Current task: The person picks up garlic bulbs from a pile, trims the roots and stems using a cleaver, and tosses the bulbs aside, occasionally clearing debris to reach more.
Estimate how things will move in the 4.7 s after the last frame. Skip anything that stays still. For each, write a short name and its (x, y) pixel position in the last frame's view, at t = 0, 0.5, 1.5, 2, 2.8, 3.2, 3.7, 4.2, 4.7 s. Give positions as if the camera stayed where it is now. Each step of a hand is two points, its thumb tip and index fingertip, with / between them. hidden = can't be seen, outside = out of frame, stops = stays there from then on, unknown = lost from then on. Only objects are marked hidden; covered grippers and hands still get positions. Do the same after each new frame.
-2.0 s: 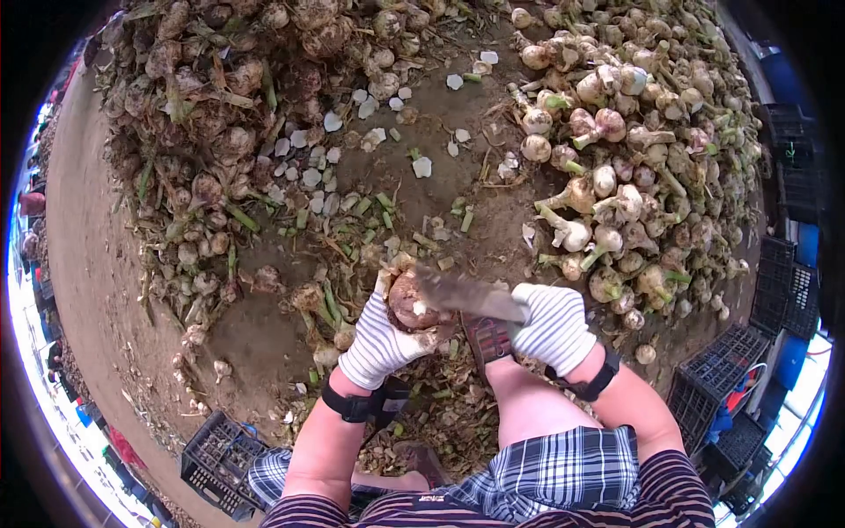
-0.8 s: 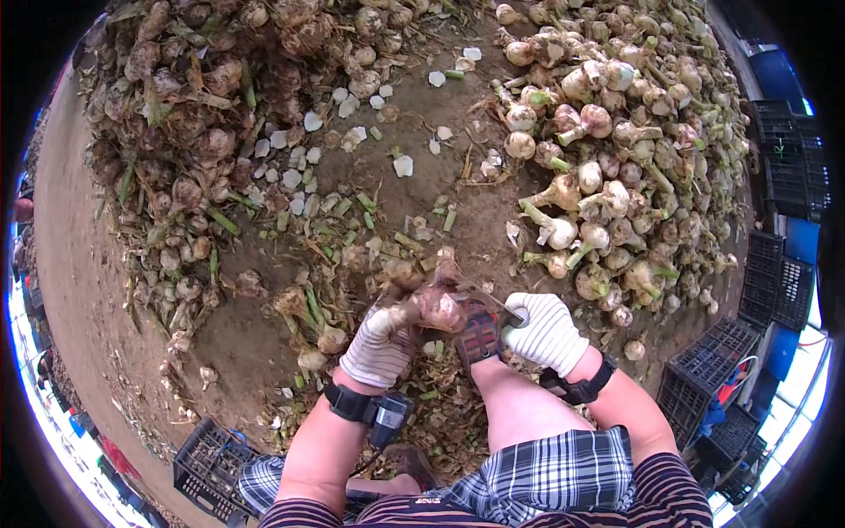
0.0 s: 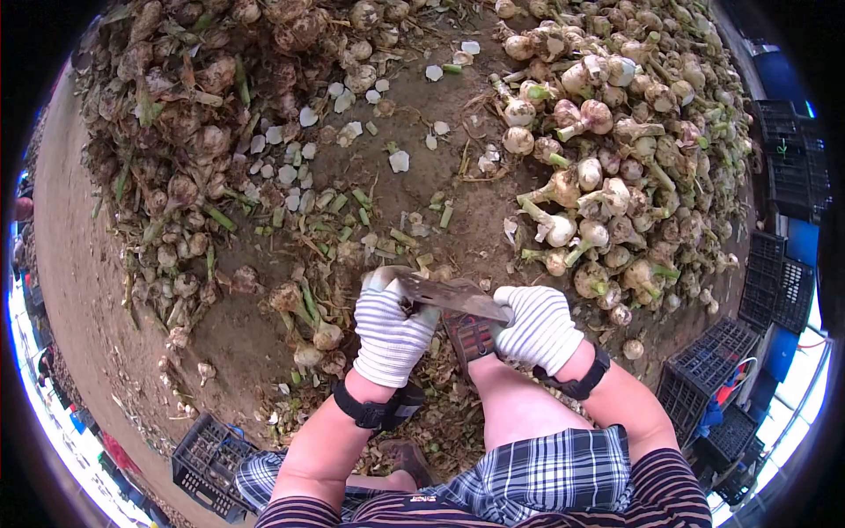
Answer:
steel cleaver: (452, 297) (438, 306) (408, 326) (486, 281) (486, 291) (439, 290) (491, 245) (437, 290) (412, 317)
pinkish garlic bulb: hidden hidden (400, 291) (392, 294) (406, 291) (414, 307) hidden hidden hidden
brown-skinned garlic bulb: (287, 297) (287, 297) (287, 297) (287, 297) (287, 297) (287, 297) (287, 297) (338, 278) (391, 285)
left hand: (429, 293)/(421, 280) (419, 290)/(369, 181) (407, 307)/(411, 292) (362, 266)/(389, 253) (411, 302)/(410, 267) (422, 304)/(423, 282) (442, 277)/(384, 186) (307, 256)/(330, 247) (416, 327)/(406, 291)
right hand: (505, 323)/(501, 306) (518, 301)/(520, 289) (471, 333)/(475, 320) (517, 307)/(520, 298) (502, 318)/(501, 305) (494, 320)/(492, 303) (521, 300)/(522, 291) (486, 311)/(488, 304) (471, 326)/(473, 316)

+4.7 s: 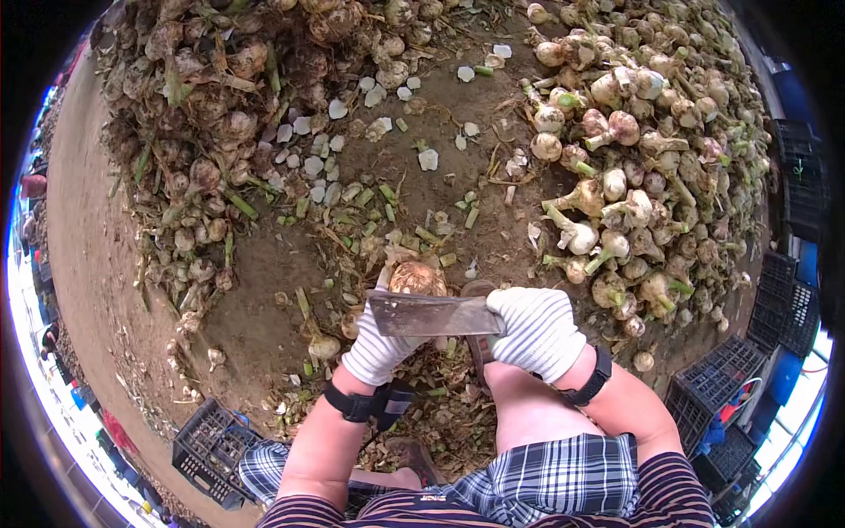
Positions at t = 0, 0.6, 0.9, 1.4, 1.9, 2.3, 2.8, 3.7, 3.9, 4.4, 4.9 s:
steel cleaver: (436, 315) (537, 265) (504, 296) (494, 295) (536, 249) (473, 285) (423, 329) (473, 283) (457, 282) (498, 271) (527, 264)
brown-skinned garlic bulb: (416, 282) (413, 275) (421, 307) (432, 346) hidden hidden hidden hidden hidden hidden hidden
tan garlic bulb with green stem: (353, 325) (353, 325) (353, 325) (353, 325) (357, 310) (361, 298) (407, 296) (415, 326) (415, 331) (376, 286) hidden
left hand: (438, 326)/(430, 289) (452, 316)/(405, 239) (409, 315)/(427, 272) (441, 324)/(435, 302) (337, 290)/(316, 282) (370, 312)/(343, 281) (371, 277)/(404, 268) (414, 306)/(420, 289) (420, 294)/(421, 288) (393, 277)/(381, 267) (323, 363)/(323, 308)
right hand: (494, 328)/(497, 319) (550, 296)/(554, 292) (520, 324)/(517, 309) (543, 322)/(545, 316) (547, 297)/(546, 294) (510, 314)/(510, 306) (487, 334)/(488, 322) (510, 316)/(507, 301) (507, 317)/(503, 297) (540, 318)/(542, 311) (538, 308)/(539, 302)

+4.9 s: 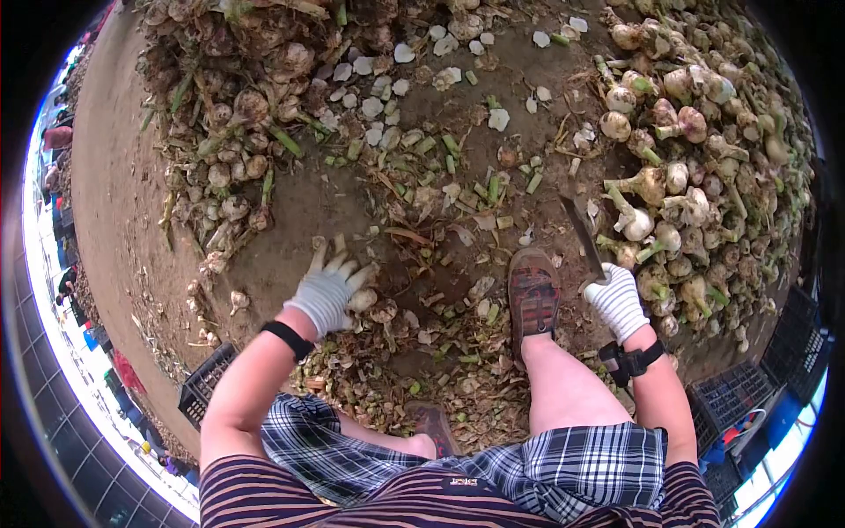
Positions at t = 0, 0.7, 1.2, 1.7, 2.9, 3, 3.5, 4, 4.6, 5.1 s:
steel cleaver: (584, 240) (493, 291) (541, 288) (566, 282) (585, 247) (571, 243) (499, 292) (491, 304) (545, 257) (553, 264)
pale garlic bulb: (360, 298) (465, 250) (493, 286) (471, 233) hidden hidden hidden hidden hidden hidden
small brownish garlic bulb: (383, 312) hidden hidden hidden hidden (382, 308) (456, 256) (489, 268) (465, 242) (476, 261)
left hand: (358, 316)/(365, 257) (439, 234)/(465, 234) (519, 316)/(511, 288) (490, 275)/(442, 196) (386, 302)/(346, 294) (402, 311)/(365, 305) (449, 257)/(451, 235) (499, 292)/(494, 258) (493, 269)/(464, 209) (486, 260)/(483, 237)
right hand: (588, 288)/(589, 281) (552, 306)/(555, 293) (560, 302)/(567, 289) (572, 310)/(569, 294) (587, 292)/(591, 289) (582, 291)/(585, 283) (552, 310)/(555, 297) (541, 308)/(548, 298) (566, 304)/(569, 293) (585, 300)/(586, 295)

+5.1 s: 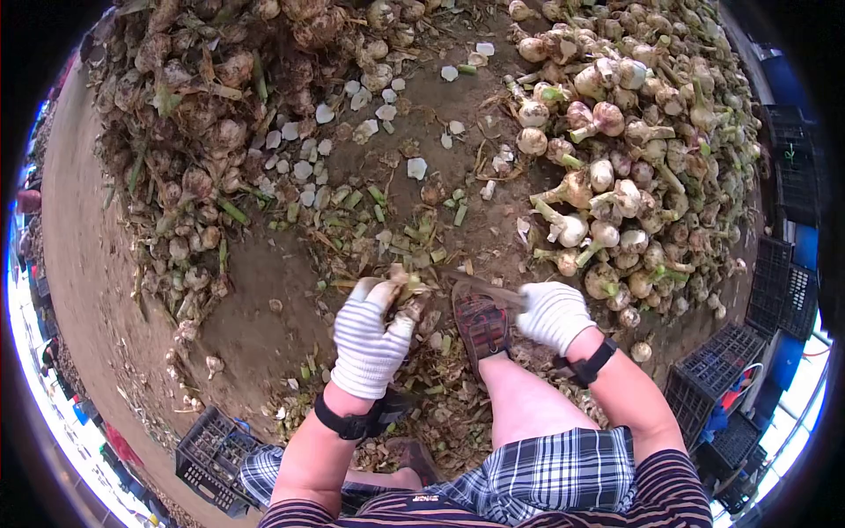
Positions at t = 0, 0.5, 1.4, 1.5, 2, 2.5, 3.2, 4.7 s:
steel cleaver: (486, 288) (560, 251) (491, 174) (537, 157) (483, 141) (487, 136) (497, 130) (496, 143)
garlic stem and root scraps: (362, 219) (363, 218) (345, 286) (342, 344) (338, 320) (332, 278) (332, 278) hidden
bunch of untrimmed garlic bulbs: hidden hidden hidden hidden hidden hidden (285, 49) (397, 125)
left hand: (409, 299)/(402, 279) (456, 208)/(449, 169) (339, 286)/(310, 244) (342, 364)/(318, 319) (386, 109)/(350, 89) (336, 31)/outside (296, 77)/(273, 38) (445, 32)/(435, 10)
right hand: (523, 315)/(525, 309) (558, 296)/(560, 301) (482, 222)/(485, 223) (503, 197)/(508, 203) (473, 191)/(474, 189) (476, 184)/(477, 183) stops

